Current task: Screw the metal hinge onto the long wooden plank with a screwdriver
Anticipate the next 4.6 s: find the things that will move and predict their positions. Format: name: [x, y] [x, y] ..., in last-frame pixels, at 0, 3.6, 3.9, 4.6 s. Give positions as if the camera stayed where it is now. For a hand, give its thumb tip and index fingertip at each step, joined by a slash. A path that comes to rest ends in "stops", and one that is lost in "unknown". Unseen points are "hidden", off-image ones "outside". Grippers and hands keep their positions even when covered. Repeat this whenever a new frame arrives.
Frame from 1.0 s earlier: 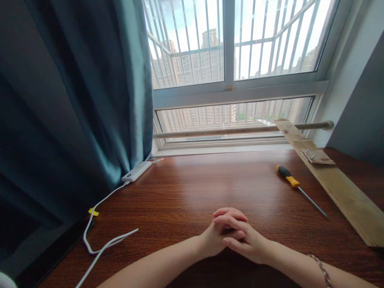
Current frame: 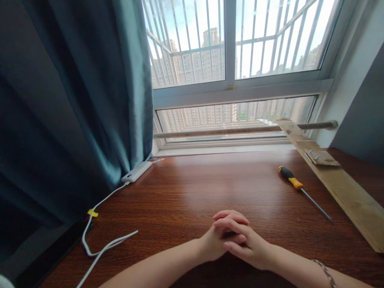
long wooden plank: [339, 184] [247, 193] [243, 197] [241, 195]
small square wooden piece: [324, 158] [244, 164] [239, 168] [237, 168]
small metal hinge: [310, 157] [234, 162] [229, 167] [226, 167]
left hand: [244, 243]/[248, 226] [244, 215]/[240, 209] [240, 218]/[237, 212] [240, 218]/[239, 213]
right hand: [225, 247]/[214, 227] [255, 197]/[251, 205] [252, 199]/[250, 207] [252, 201]/[251, 204]

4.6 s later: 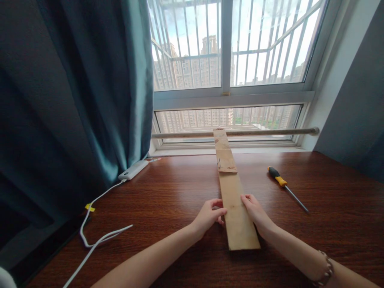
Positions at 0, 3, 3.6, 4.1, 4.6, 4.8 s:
black and yellow screwdriver: [283, 182] [275, 137] [239, 148] [235, 148] stops
small square wooden piece: [227, 164] [207, 165] stops
left hand: [230, 209]/[229, 206] [216, 166]/[216, 165] stops
right hand: [241, 195]/[241, 199] [277, 129]/[280, 131] [239, 143]/[244, 142] [234, 144]/[241, 142] [232, 146]/[239, 146] [232, 145]/[237, 147]

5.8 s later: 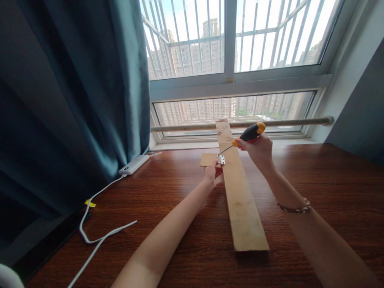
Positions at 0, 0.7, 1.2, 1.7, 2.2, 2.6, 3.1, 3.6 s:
right hand: [236, 139]/[246, 137] [238, 137]/[247, 140] [238, 138]/[247, 139] [236, 140]/[244, 135] [238, 137]/[248, 134] [238, 143]/[244, 133] [239, 138]/[249, 132] [237, 138]/[249, 130]

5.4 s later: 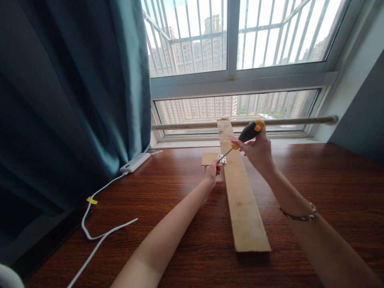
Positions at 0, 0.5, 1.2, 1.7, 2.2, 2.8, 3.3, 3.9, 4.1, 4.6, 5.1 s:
black and yellow screwdriver: [238, 143] [237, 144] [235, 142] [239, 138] [238, 139] [264, 166] [263, 162] [267, 167] [269, 170] stops
right hand: [233, 141]/[250, 127] [233, 138]/[243, 132] [232, 139]/[242, 132] [239, 137]/[250, 128] [239, 136]/[251, 129] [258, 159]/[262, 159] [259, 164]/[264, 164] [239, 150]/[240, 148] [219, 153]/[219, 151] [218, 154]/[218, 154] [218, 154]/[218, 155]

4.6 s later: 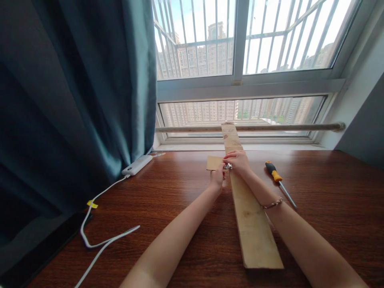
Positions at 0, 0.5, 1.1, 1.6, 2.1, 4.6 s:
small square wooden piece: [214, 163] [214, 164] [215, 164] [216, 163] [216, 165] [160, 183]
left hand: [224, 164]/[226, 167] [224, 164]/[225, 169] [225, 165]/[226, 168] [226, 165]/[227, 168] [225, 166]/[226, 168] [182, 187]/[182, 180]
right hand: [224, 159]/[223, 159] [224, 159]/[224, 160] [236, 145]/[233, 148] [227, 168]/[226, 167] [229, 159]/[229, 158] unknown

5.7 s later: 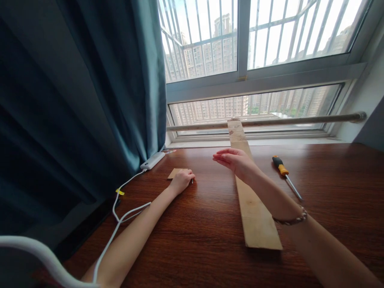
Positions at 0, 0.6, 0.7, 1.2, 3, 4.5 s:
black and yellow screwdriver: [284, 172] [284, 172] [284, 172] [284, 172] [260, 125] [246, 133]
left hand: [192, 177]/[194, 181] [194, 176]/[188, 175] [192, 175]/[188, 176] [187, 172]/[184, 167] [233, 154]/[239, 159] [235, 157]/[234, 162]
right hand: [220, 156]/[219, 154] [225, 152]/[224, 151] [226, 152]/[224, 150] [227, 151]/[225, 149] [263, 119]/[264, 121] [244, 130]/[254, 127]

